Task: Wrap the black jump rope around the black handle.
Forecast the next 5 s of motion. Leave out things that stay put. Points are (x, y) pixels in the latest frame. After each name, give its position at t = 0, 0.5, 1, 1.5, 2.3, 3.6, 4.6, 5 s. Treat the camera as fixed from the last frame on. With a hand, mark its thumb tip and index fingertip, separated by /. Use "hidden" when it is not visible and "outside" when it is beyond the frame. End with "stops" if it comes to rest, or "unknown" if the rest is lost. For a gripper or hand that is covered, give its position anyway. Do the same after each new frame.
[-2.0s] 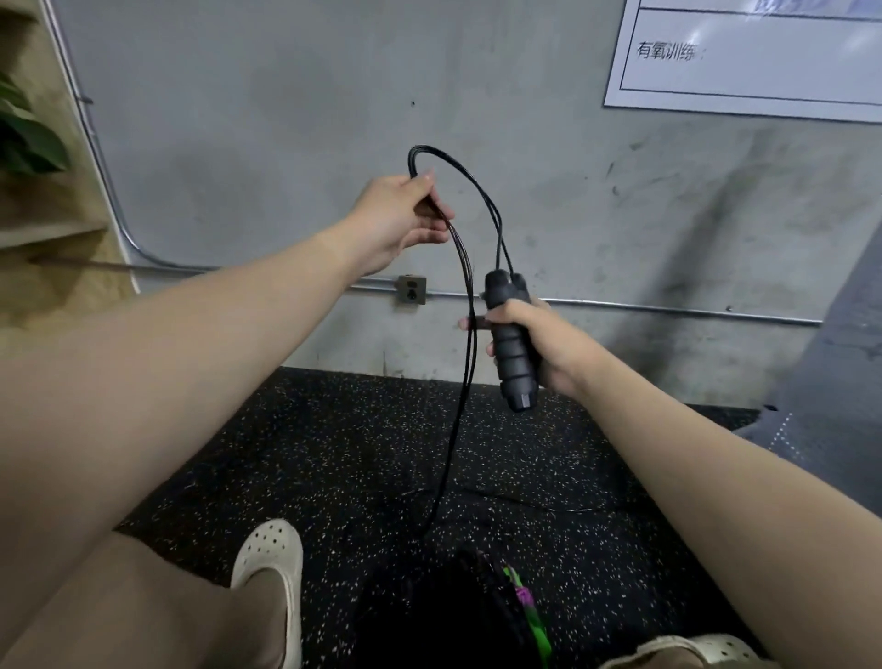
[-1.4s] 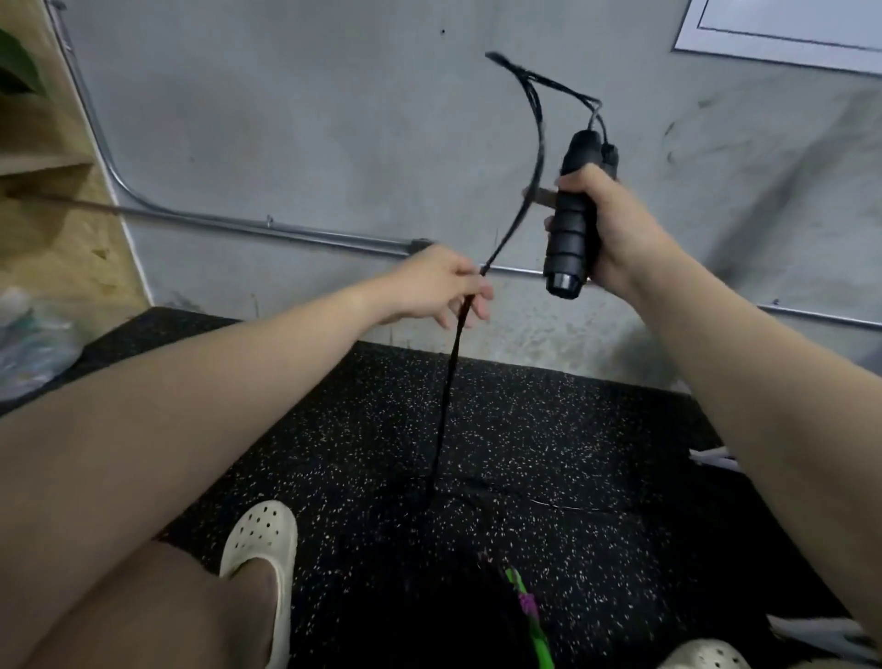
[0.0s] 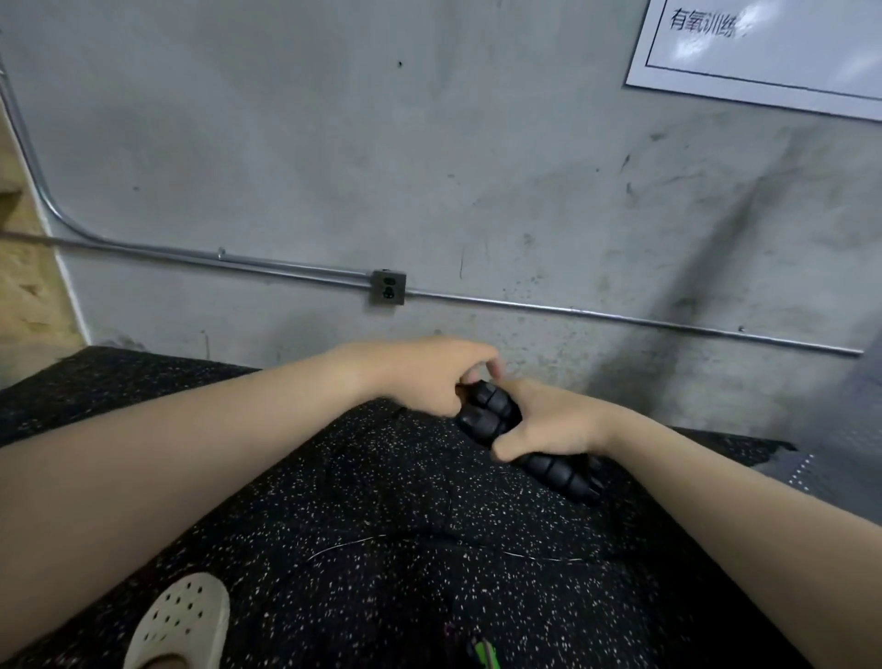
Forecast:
black jump rope with foam handles: (524, 439) (532, 472) (512, 491) (496, 527) (511, 334) (517, 384) (494, 456) (430, 481)
left hand: (455, 405)/(490, 387) (482, 390)/(433, 441) (497, 444)/(485, 470) (480, 464)/(460, 463) (379, 296)/(393, 328) (432, 404)/(388, 415) (444, 395)/(410, 408) (446, 396)/(419, 421)
right hand: (497, 460)/(477, 421) (505, 493)/(503, 437) (479, 520)/(481, 455) (483, 558)/(441, 571) (471, 379)/(452, 346) (488, 415)/(495, 412) (494, 505)/(500, 508) (435, 534)/(443, 527)

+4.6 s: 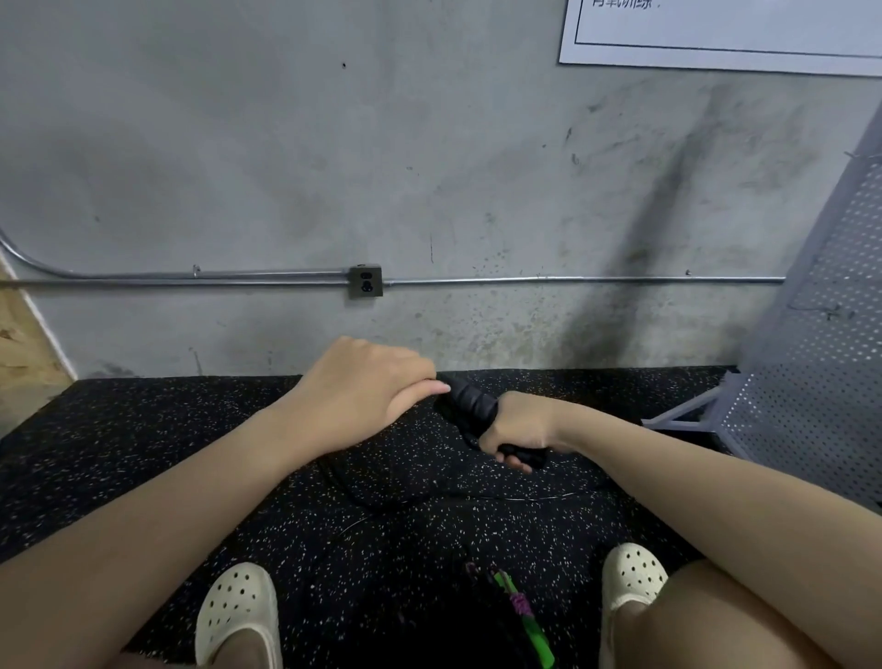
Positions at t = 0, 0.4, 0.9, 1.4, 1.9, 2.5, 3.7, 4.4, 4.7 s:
black jump rope with foam handles: (488, 419) (442, 447) (506, 357) (459, 366) (435, 371) (433, 297) (459, 179) (451, 170) (427, 178)
left hand: (444, 381)/(417, 394) (443, 379)/(425, 403) (462, 398)/(440, 419) (460, 376)/(439, 411) (426, 354)/(405, 394) (453, 294)/(426, 333) (461, 182)/(467, 183) (455, 180)/(431, 196) (438, 184)/(416, 203)
right hand: (493, 458)/(498, 459) (452, 484)/(458, 478) (490, 397)/(486, 389) (453, 393)/(447, 365) (418, 410)/(410, 402) (433, 334)/(442, 331) (451, 212)/(446, 205) (439, 202)/(436, 199) (418, 210)/(421, 214)

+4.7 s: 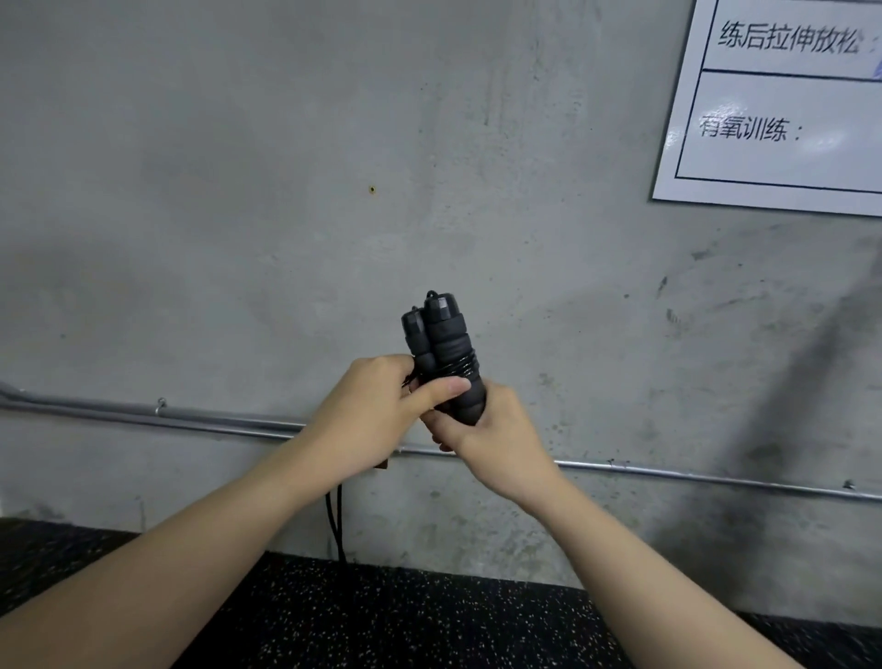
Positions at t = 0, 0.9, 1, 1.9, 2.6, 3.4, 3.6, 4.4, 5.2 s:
black jump rope with foam handles: (448, 363) (448, 359) (444, 362) (433, 327) (453, 336) (448, 349) (432, 337) (416, 325) (442, 297)
left hand: (465, 378)/(421, 407) (471, 372)/(424, 400) (456, 360)/(432, 391) (461, 332)/(396, 371) (464, 333)/(388, 373) (451, 348)/(458, 371) (423, 345)/(373, 390) (452, 330)/(412, 364) (437, 310)/(337, 324)
right hand: (427, 414)/(432, 416) (418, 398)/(433, 395) (415, 413)/(427, 408) (415, 371)/(426, 390) (428, 394)/(437, 382) (409, 412)/(413, 407) (403, 395)/(423, 391) (391, 369)/(386, 365) (415, 360)/(408, 338)

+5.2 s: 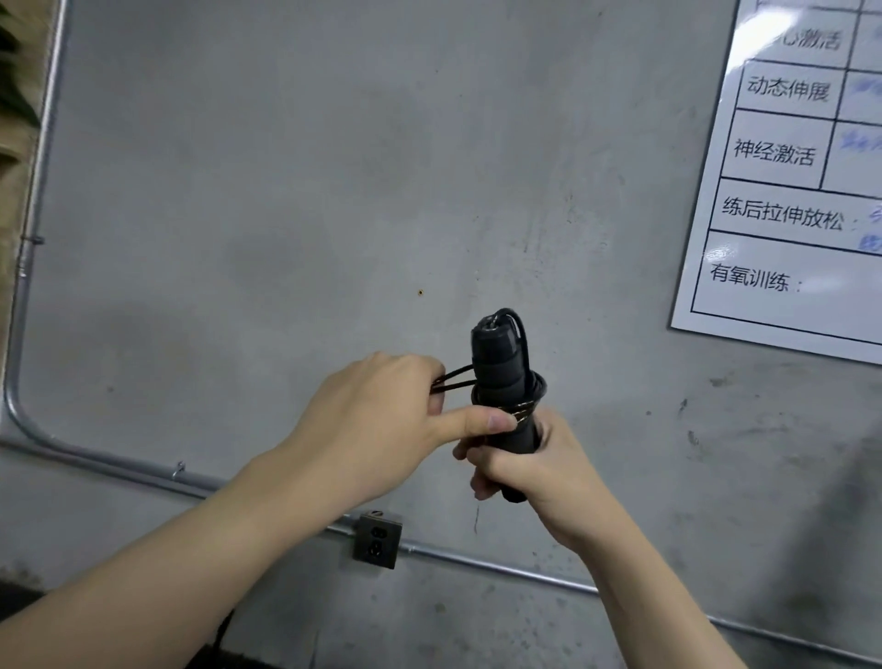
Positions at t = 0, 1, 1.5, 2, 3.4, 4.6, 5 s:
black jump rope with foam handles: (509, 404) (539, 385) (528, 385) (468, 393) (473, 396) (511, 384) (476, 386)
left hand: (519, 418)/(419, 417) (539, 376)/(444, 411) (472, 354)/(455, 406) (515, 388)/(453, 412) (529, 394)/(455, 407) (509, 378)/(455, 401) (495, 370)/(476, 380)
right hand: (475, 456)/(467, 435) (484, 430)/(488, 424) (487, 428)/(497, 431) (424, 440)/(445, 418) (432, 448)/(456, 388) (474, 430)/(487, 411) (437, 428)/(442, 423)

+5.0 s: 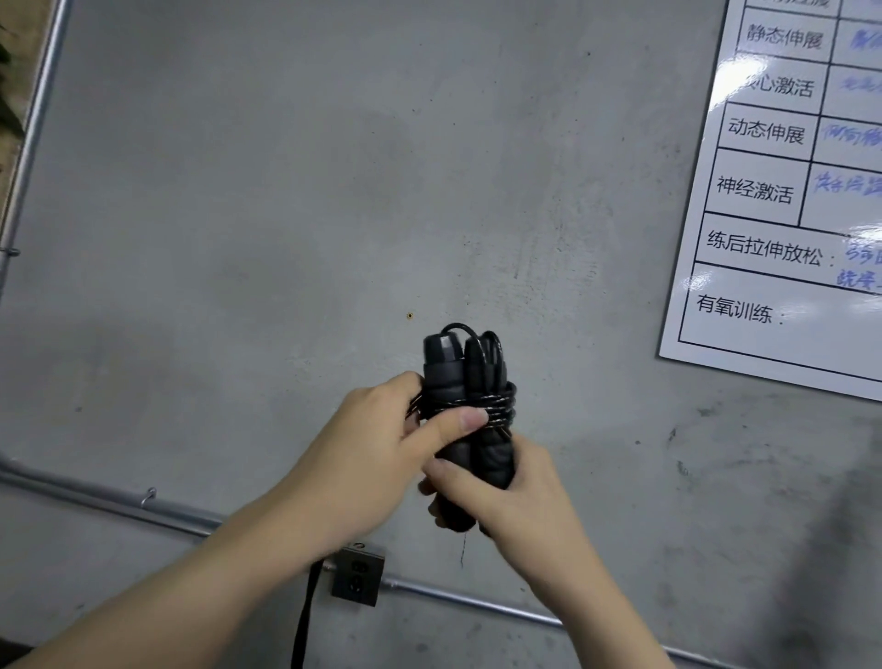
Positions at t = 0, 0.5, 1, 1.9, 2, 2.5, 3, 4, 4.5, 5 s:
black jump rope with foam handles: (467, 422) (514, 418) (508, 417) (519, 409) (519, 406) (510, 400) (497, 445) (491, 417) (527, 426) (520, 421)
left hand: (487, 408)/(467, 415) (509, 410)/(413, 438) (559, 453)/(466, 452) (522, 405)/(415, 433) (515, 396)/(424, 431) (555, 413)/(457, 417) (514, 421)/(482, 434) (526, 425)/(443, 428) (522, 429)/(394, 433) (526, 425)/(453, 456)
right hand: (425, 467)/(431, 460) (467, 459)/(484, 477) (473, 465)/(486, 479) (476, 463)/(484, 439) (480, 457)/(490, 439) (470, 440)/(491, 428) (447, 486)/(447, 489) (444, 473)/(453, 441) (489, 472)/(502, 463) (475, 459)/(490, 459)

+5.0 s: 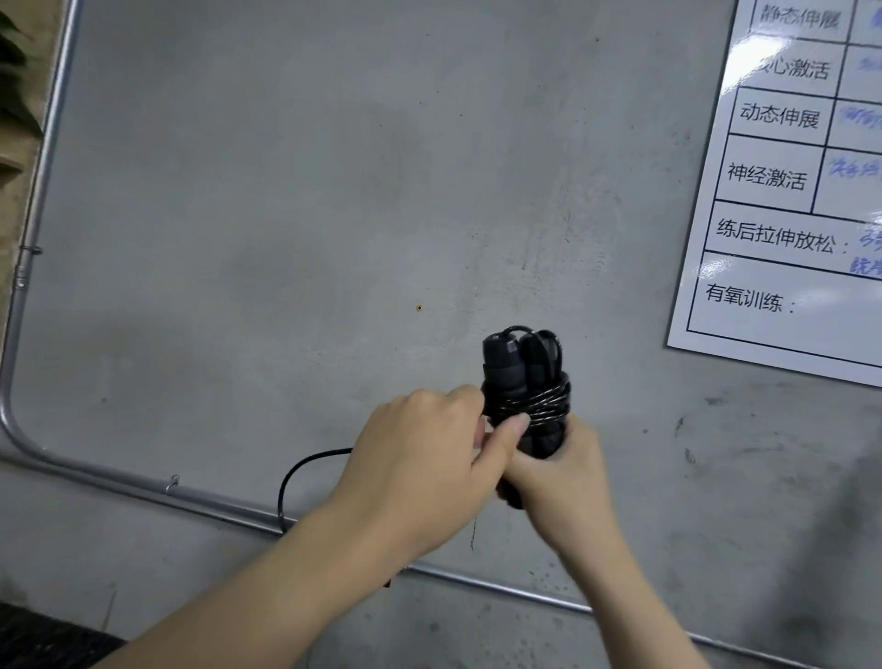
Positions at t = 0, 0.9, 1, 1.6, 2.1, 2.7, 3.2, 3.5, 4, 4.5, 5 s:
black jump rope with foam handles: (526, 411) (489, 428) (495, 427) (502, 408) (513, 433) (509, 419) (470, 414) (498, 424) (503, 414) (512, 442) (526, 417)
left hand: (532, 414)/(464, 444) (514, 425)/(428, 430) (512, 436)/(411, 423) (537, 431)/(458, 423) (520, 406)/(456, 435) (508, 413)/(451, 440) (492, 386)/(406, 414) (516, 410)/(412, 416) (508, 440)/(456, 432) (516, 427)/(510, 403) (514, 418)/(421, 429)
right hand: (484, 446)/(498, 447) (446, 480)/(447, 479) (453, 480)/(473, 484) (470, 454)/(469, 433) (476, 482)/(482, 472) (471, 459)/(481, 449) (444, 454)/(440, 435) (468, 492)/(477, 494) (495, 480)/(503, 461) (480, 477)/(475, 467) (484, 450)/(508, 455)

